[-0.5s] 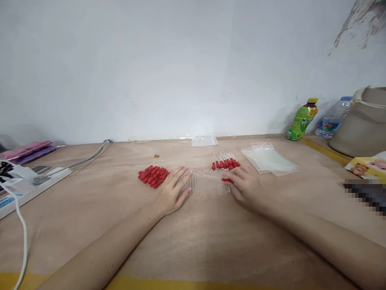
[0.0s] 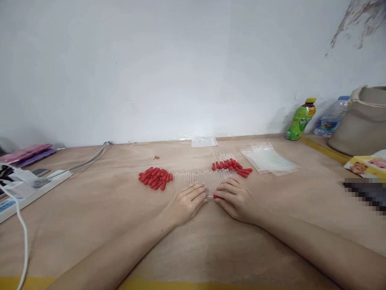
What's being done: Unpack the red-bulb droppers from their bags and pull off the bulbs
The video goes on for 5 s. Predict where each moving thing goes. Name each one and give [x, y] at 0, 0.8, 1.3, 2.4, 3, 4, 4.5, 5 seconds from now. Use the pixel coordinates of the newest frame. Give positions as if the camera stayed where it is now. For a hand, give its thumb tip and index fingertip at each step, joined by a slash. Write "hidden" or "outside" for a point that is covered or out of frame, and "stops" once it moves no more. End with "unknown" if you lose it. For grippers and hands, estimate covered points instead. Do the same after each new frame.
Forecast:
red rubber dropper bulb: [217, 197] [241, 169] [252, 156] [248, 168] stops
clear glass dropper tube: [208, 197] [206, 198] [176, 172] [174, 183] hidden hidden hidden hidden
red rubber dropper bulb: hidden hidden hidden hidden [234, 163] [217, 193] hidden hidden
clear glass dropper tube: hidden hidden hidden hidden [231, 156] [204, 193] [206, 197] [206, 198]
left hand: [206, 201]/[210, 193] [198, 200]/[205, 198] [170, 179]/[175, 174] [183, 188]/[184, 184] [187, 194]/[190, 190] [202, 194]/[204, 190] [204, 198]/[207, 195] [201, 199]/[206, 200]
right hand: [218, 201]/[213, 197] [222, 199]/[214, 198] [248, 161]/[248, 159] [250, 159]/[247, 160] [231, 157]/[236, 163] [218, 196]/[215, 190] [212, 200]/[211, 198] [214, 201]/[210, 198]

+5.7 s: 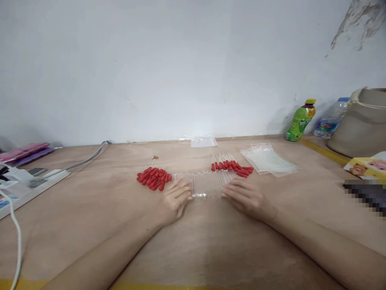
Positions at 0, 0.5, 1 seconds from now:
red rubber dropper bulb: hidden [255, 158] [246, 164]
clear glass dropper tube: [197, 195] [174, 175] [171, 184]
left hand: [188, 197]/[194, 195] [171, 180]/[175, 177] [181, 188]/[181, 184]
right hand: [227, 196]/[222, 194] [253, 160]/[250, 157] [252, 164]/[250, 163]

